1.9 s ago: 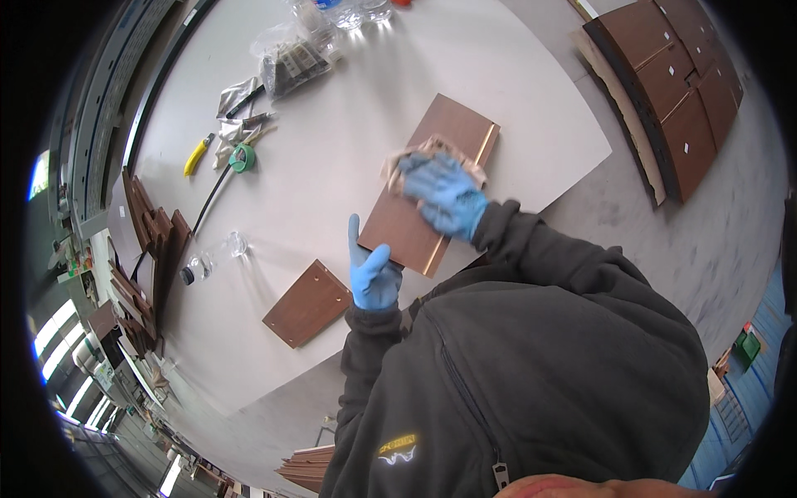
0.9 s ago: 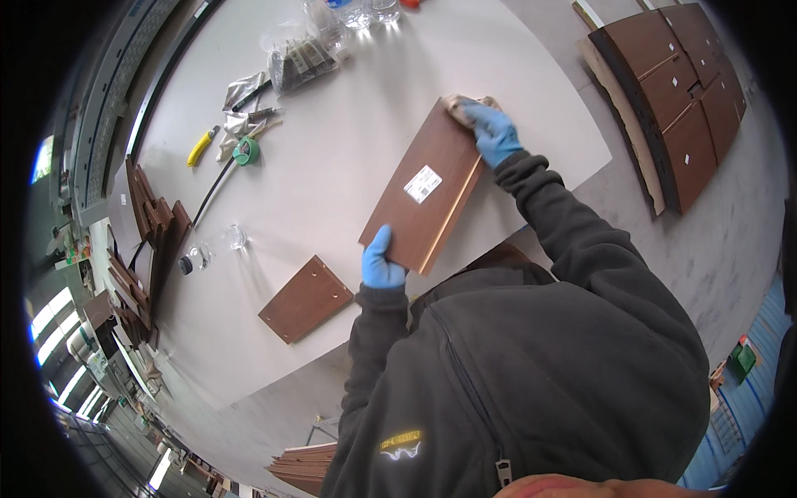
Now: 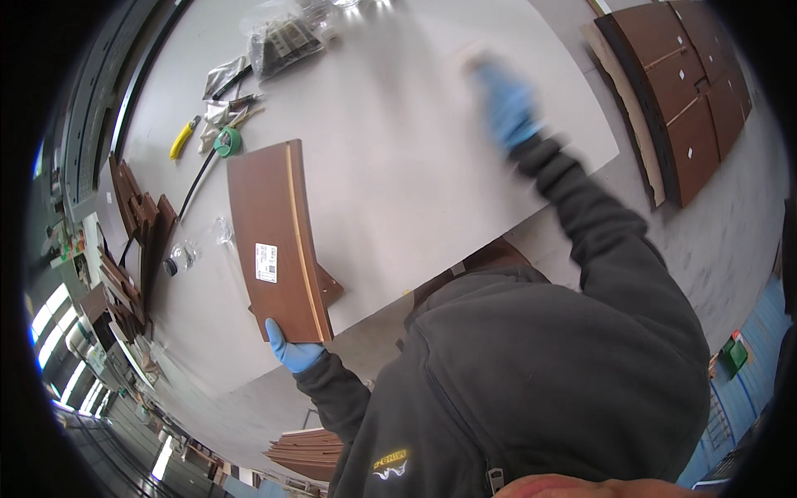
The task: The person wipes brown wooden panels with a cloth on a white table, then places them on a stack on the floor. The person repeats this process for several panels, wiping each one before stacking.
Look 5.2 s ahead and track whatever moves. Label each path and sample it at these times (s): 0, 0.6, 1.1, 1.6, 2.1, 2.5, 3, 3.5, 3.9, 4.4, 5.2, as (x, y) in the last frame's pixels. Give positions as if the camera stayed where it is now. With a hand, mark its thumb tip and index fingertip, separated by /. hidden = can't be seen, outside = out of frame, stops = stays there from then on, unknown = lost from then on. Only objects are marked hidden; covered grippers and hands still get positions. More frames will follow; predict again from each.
brown wooden panel with label: (274, 239) (330, 190) (407, 123) (411, 119) (416, 119) (416, 121) (411, 114) (421, 98) (408, 113) (401, 109) (401, 109)
brown wooden panel with label: (329, 289) (329, 289) (329, 289) (329, 289) (329, 289) (329, 289) (329, 289) (329, 289) (329, 289) (303, 280) (346, 280)
beige wiping cloth: (476, 62) (612, 65) (535, 80) (537, 82) (539, 83) (540, 84) (543, 67) (391, 124) (428, 194) (372, 263) (380, 253)
left hand: (267, 323)/(271, 302) (290, 264)/(297, 245) (339, 167)/(346, 155) (345, 150)/(351, 147) (347, 148)/(354, 148) (349, 147)/(354, 146) (329, 142)/(349, 137) (316, 144)/(355, 135) (320, 129)/(344, 120) (278, 295)/(256, 313) (303, 324)/(309, 307)
right hand: (489, 87)/(489, 77) (608, 89)/(607, 78) (535, 94)/(541, 69) outside outside outside (541, 76)/(543, 62) (372, 143)/(359, 137) (432, 191)/(424, 187) (362, 232)/(348, 231) (369, 244)/(362, 229)

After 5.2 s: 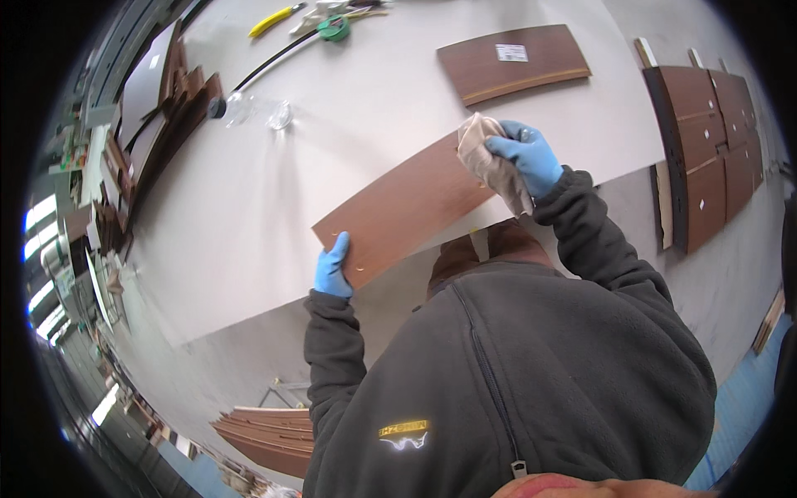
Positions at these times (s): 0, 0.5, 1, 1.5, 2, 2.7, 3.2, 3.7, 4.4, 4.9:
brown wooden panel with label: (405, 205) (536, 168) (551, 150) (553, 144) (545, 147) (587, 138) (572, 138) (584, 138) (573, 146) (577, 136)
beige wiping cloth: (488, 156) (557, 149) (604, 124) (619, 101) (616, 102) (553, 136) (617, 121) (573, 128) (589, 108) (543, 161)
left hand: (344, 236)/(352, 224) (487, 167)/(498, 168) (485, 135)/(514, 140) (486, 132)/(510, 135) (463, 139)/(501, 145) (508, 125)/(538, 134) (538, 141)/(539, 132) (543, 147)/(547, 130) (535, 169)/(537, 143) (506, 137)/(528, 150)
right hand: (481, 143)/(469, 134) (514, 178)/(529, 143) (585, 131)/(583, 117) (596, 107)/(595, 98) (586, 106)/(583, 95) (561, 162)/(558, 147) (621, 138)/(620, 117) (573, 137)/(579, 116) (590, 116)/(585, 106) (537, 179)/(538, 158)

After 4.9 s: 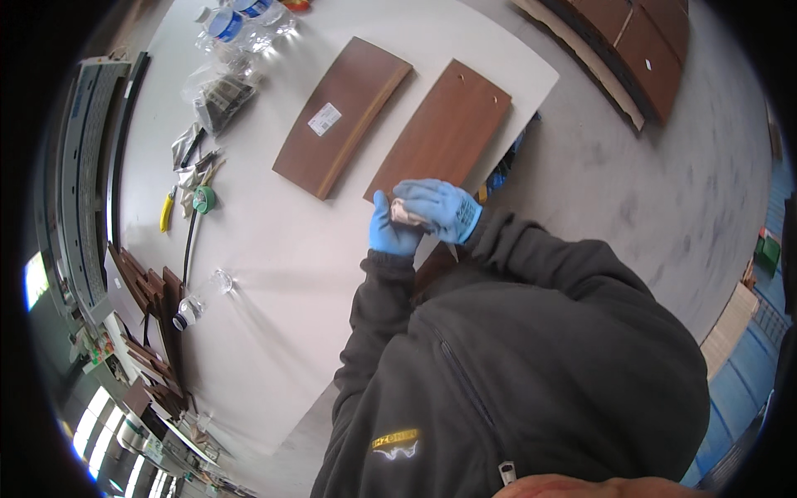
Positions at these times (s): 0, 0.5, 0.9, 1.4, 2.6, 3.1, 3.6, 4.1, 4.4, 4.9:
brown wooden panel with label: (441, 139) (412, 149) (416, 201) (417, 201) (418, 175) (386, 170) (347, 135) (409, 165) (421, 157) (416, 161)
beige wiping cloth: (406, 212) (527, 71) (518, 103) (388, 179) (497, 72) (484, 73) (397, 56) (385, 124) (331, 230) (378, 214)
left hand: (377, 194)/(404, 190) (375, 222)/(370, 207) (407, 253)/(393, 214) (320, 244)/(376, 212) (362, 224)/(369, 210) (336, 244)/(337, 229) (305, 200)/(309, 184) (345, 205)/(356, 194) (323, 217)/(343, 197) (335, 216)/(366, 205)
right hand: (417, 224)/(399, 213) (530, 72)/(528, 62) (521, 103)/(519, 91) (410, 192)/(390, 170) (494, 97)/(486, 78) (492, 93)/(483, 74) (417, 69)/(406, 49) (391, 137)/(372, 123) (349, 234)/(329, 221) (394, 221)/(382, 214)

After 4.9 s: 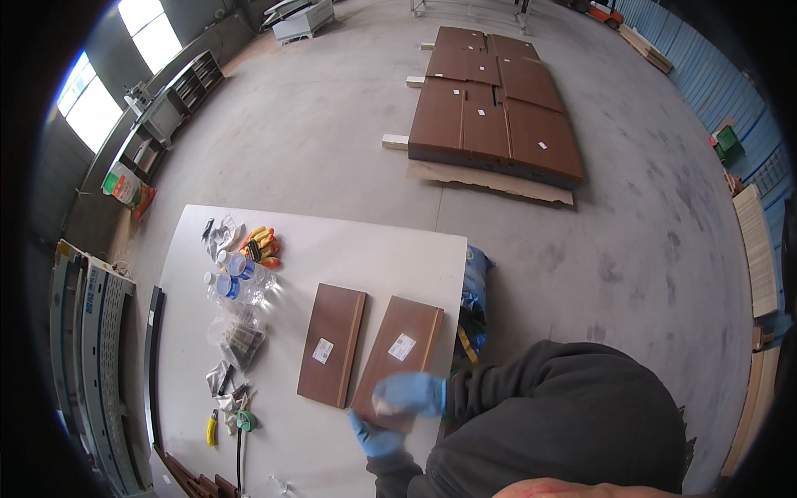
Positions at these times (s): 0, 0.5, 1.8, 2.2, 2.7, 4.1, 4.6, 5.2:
brown wooden panel with label: (333, 345) (333, 345) (331, 365) (401, 361) hidden (450, 100) (372, 75) (324, 53)
brown wooden panel with label: (398, 359) (367, 370) (367, 361) (447, 365) (589, 259) (480, 107) (397, 83) (341, 59)
beige wiping cloth: (384, 405) (424, 293) hidden (425, 305) (425, 305) hidden hidden hidden
left hand: (355, 416)/(376, 402) (344, 428)/(343, 417) (321, 408)/(329, 395) (388, 397)/(386, 385) (537, 283)/(532, 275) (457, 108)/(461, 114) (381, 84)/(384, 87) (327, 57)/(330, 61)
right hand: (397, 406)/(386, 403) (429, 308)/(421, 286) (384, 313)/(389, 283) (496, 318)/(496, 293) (638, 266)/(615, 260) (493, 106)/(487, 114) (406, 76)/(404, 85) (353, 64)/(354, 69)

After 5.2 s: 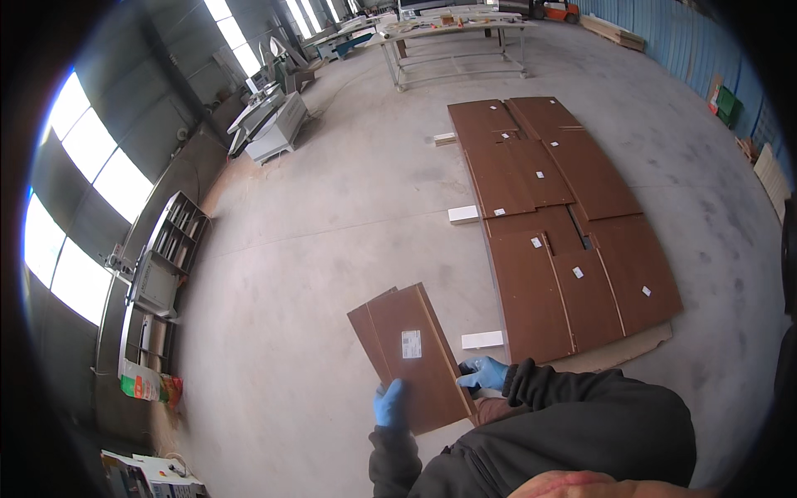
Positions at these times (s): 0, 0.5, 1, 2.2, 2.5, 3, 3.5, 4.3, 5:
brown wooden panel with label: (370, 339) (348, 246) (402, 181) (490, 221) (490, 225) (499, 217) (496, 225) (498, 226) (520, 214)
brown wooden panel with label: (417, 356) (382, 262) (416, 190) (558, 213) (560, 215) (562, 223) (561, 215) stops
left hand: (398, 381)/(401, 373) (359, 274)/(368, 278) (396, 202)/(399, 211) (478, 220)/(477, 227) (478, 224)/(477, 230) (487, 217)/(487, 223) (483, 224)/(481, 230) (486, 225)/(484, 232) (503, 219)/(504, 224)
right hand: (455, 382)/(452, 376) (408, 283)/(406, 286) (428, 211)/(427, 214) (556, 225)/(558, 228) (557, 226)/(559, 230) (556, 233)/(559, 239) (552, 226)/(559, 228) (545, 222)/(558, 218) (538, 223)/(546, 228)

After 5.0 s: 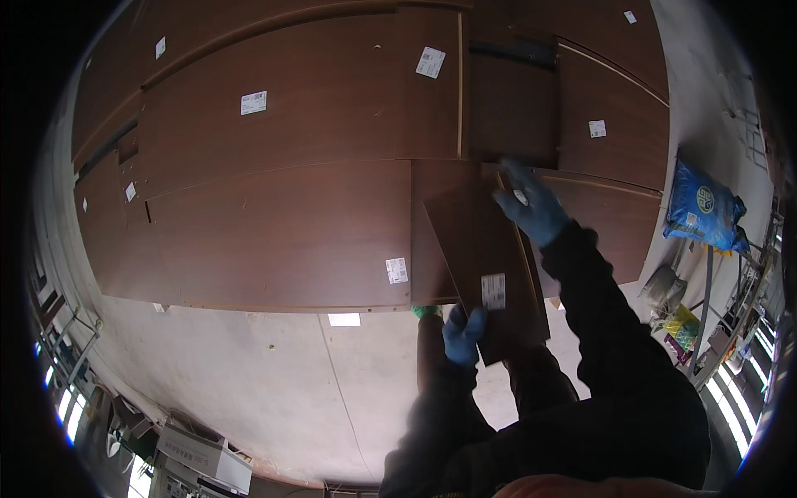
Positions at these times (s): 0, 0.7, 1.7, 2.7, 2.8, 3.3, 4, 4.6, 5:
brown wooden panel with label: (489, 271) (510, 101) (496, 90) stops
left hand: (480, 308)/(477, 294) (459, 376)/(448, 361) (459, 386)/(458, 373) (473, 380)/(472, 372) (473, 381)/(471, 374) (466, 381)/(460, 383) (476, 431)/(470, 417) (536, 429)/(527, 421) (596, 424)/(590, 419)
right hand: (495, 195)/(501, 164) (530, 86)/(531, 87) (523, 89)/(532, 79) (519, 110)/(514, 92) (515, 114)/(508, 95) (493, 339)/(483, 329) (561, 407)/(555, 405) (553, 435)/(549, 431) (571, 436)/(565, 434)

